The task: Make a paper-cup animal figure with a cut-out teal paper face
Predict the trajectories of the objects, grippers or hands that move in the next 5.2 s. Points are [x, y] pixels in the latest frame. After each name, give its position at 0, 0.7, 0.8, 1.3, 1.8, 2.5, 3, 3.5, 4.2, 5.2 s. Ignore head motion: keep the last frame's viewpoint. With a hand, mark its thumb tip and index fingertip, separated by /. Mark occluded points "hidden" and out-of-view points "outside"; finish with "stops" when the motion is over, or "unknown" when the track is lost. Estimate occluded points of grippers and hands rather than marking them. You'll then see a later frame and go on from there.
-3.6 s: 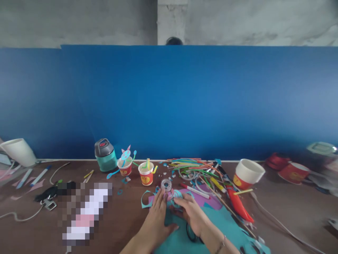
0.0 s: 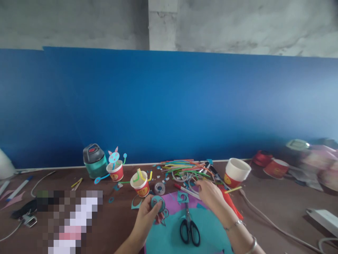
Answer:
round teal paper face: [157, 204] [157, 203] [156, 203] [153, 208] [155, 213] [153, 214] [153, 213] [156, 215] [152, 212] [159, 219]
thin white tape roll: [194, 185] [193, 178] [195, 176] [171, 187] [165, 199] [165, 193] [169, 193] [170, 193] [168, 195] [195, 194]
left hand: [162, 200]/[159, 205] [159, 203]/[158, 196] [158, 203]/[158, 196] [157, 198]/[153, 217] [163, 209]/[166, 199] [161, 205]/[161, 190] [162, 206]/[164, 200] [163, 210]/[166, 203] [160, 202]/[162, 207] [165, 198]/[165, 206]
right hand: [201, 188]/[195, 187] [194, 175]/[194, 181] [195, 173]/[194, 178] [172, 193]/[169, 190] [164, 208]/[161, 209] [171, 204]/[169, 209] [170, 204]/[165, 208] [170, 204]/[165, 208] [171, 205]/[167, 212] [173, 203]/[168, 201]

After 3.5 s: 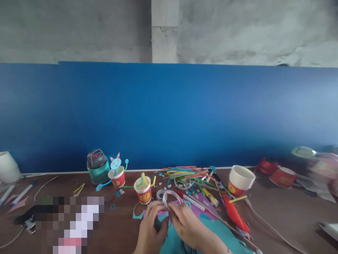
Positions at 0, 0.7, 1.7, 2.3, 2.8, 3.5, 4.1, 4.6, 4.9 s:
red paper cup with green and yellow straws: [143, 190] [143, 190] [143, 190] [143, 190] [147, 191] [156, 211] [156, 210] stops
round teal paper face: [158, 224] [154, 220] [161, 228] [162, 231] [156, 236] stops
thin white tape roll: [172, 200] [170, 202] [198, 201] stops
left hand: [165, 218]/[168, 211] [162, 210]/[163, 214] [167, 205]/[166, 214] [162, 208]/[166, 202] [145, 179]/[147, 179] [156, 188]/[159, 193] [155, 189]/[158, 190] stops
right hand: [172, 212]/[166, 217] [173, 213]/[169, 221] [175, 211]/[170, 209] [181, 193]/[179, 196] [174, 188]/[172, 183] [162, 181]/[161, 173] [162, 183]/[160, 187] [162, 184]/[160, 189] [162, 188]/[160, 191]

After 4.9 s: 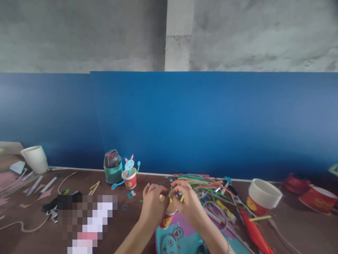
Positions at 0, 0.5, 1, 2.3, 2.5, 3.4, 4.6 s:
red paper cup with green and yellow straws: [168, 214] [169, 213] [172, 210] [176, 245] [176, 220] [174, 236] [172, 207]
left hand: [166, 196]/[169, 196] [167, 195]/[171, 197] [169, 196]/[174, 197] [178, 220]/[174, 218] [177, 201]/[171, 203] [176, 200]/[172, 208] [168, 197]/[173, 202]
right hand: [175, 195]/[173, 198] [175, 192]/[174, 195] [177, 191]/[176, 186] [175, 219]/[179, 211] [180, 193]/[180, 198] [176, 198]/[177, 208] [175, 195]/[176, 204]

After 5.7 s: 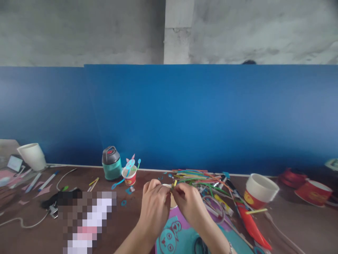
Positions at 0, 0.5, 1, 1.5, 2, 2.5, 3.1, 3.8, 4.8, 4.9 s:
red paper cup with green and yellow straws: [172, 202] [167, 206] [155, 193] [154, 192] [159, 201] [170, 218] [171, 222] [171, 223] [170, 217] [173, 220]
round teal paper face: [167, 241] [167, 241] [167, 241] [167, 241] [170, 202] [175, 191] [175, 191] [175, 191] [170, 187] [170, 187]
small white tape backing strip: [167, 186] [186, 175] [178, 236] stops
left hand: [169, 192]/[173, 198] [162, 190]/[165, 189] [153, 178]/[154, 179] [153, 177]/[153, 178] [159, 185]/[161, 185] [169, 199]/[174, 198] [169, 202]/[174, 200] [169, 203]/[173, 204] [174, 193]/[171, 200] [175, 195]/[171, 201]
right hand: [175, 190]/[177, 200] [190, 181]/[190, 187] unknown

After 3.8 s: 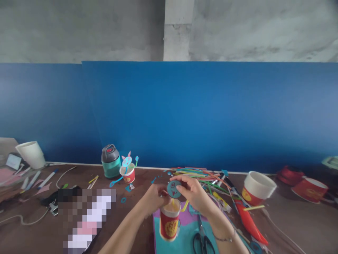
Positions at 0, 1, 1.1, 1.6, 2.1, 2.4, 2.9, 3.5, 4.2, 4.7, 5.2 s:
red paper cup with green and yellow straws: [170, 219] [169, 214] [172, 216] [171, 215] [170, 211] [160, 195] [160, 195] [160, 197] [157, 193] stops
round teal paper face: [174, 188] [169, 184] [170, 184] [170, 186] [170, 185] [160, 175] [158, 175] [158, 178] [156, 175] stops
teal paper ear with red outline: [175, 223] [175, 223] [175, 223] [175, 223] [175, 223] [175, 223] [175, 223] [174, 221] [174, 205] [172, 216] [172, 216]
left hand: [168, 200]/[172, 201] [173, 190]/[170, 198] [174, 193]/[170, 198] [173, 190]/[171, 194] [168, 188]/[170, 189] [158, 178]/[158, 181] [156, 182]/[156, 181] [158, 183]/[160, 178] [157, 180]/[157, 177] [156, 179]/[156, 173] [153, 176]/[152, 167]
right hand: [178, 187]/[169, 180] [173, 188]/[171, 189] [173, 188]/[173, 192] [173, 190]/[172, 191] [173, 188]/[171, 190] [179, 188]/[175, 182] [175, 229]/[171, 222] [178, 223]/[173, 225] [177, 204]/[172, 204] [184, 224]/[178, 221] [183, 226]/[176, 222]

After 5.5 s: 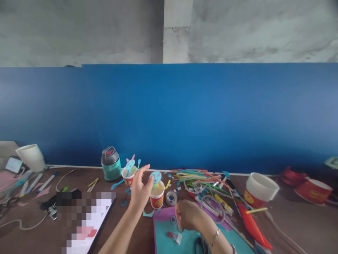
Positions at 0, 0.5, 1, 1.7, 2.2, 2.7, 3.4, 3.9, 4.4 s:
thin white tape roll: [212, 207] [210, 208] [208, 208] [183, 194] [180, 195] [179, 194] [194, 212] [194, 212] hidden
teal paper ear with red outline: [180, 226] [179, 196] [179, 213] [173, 207] [172, 207] [172, 207] [172, 208] [172, 210] hidden
left hand: [151, 176]/[150, 167] [180, 207]/[186, 192] [179, 203]/[182, 204] [180, 201]/[182, 187] [181, 200]/[181, 201] [179, 199]/[180, 205] [172, 189]/[179, 194] [172, 187]/[177, 182] [172, 189]/[175, 182]
right hand: [185, 225]/[179, 226] [181, 202]/[177, 189] [213, 211]/[206, 209] [187, 200]/[180, 197] [188, 202]/[179, 202] [183, 203]/[186, 211] [184, 193]/[182, 195] [191, 195]/[189, 199] [184, 209]/[178, 199]

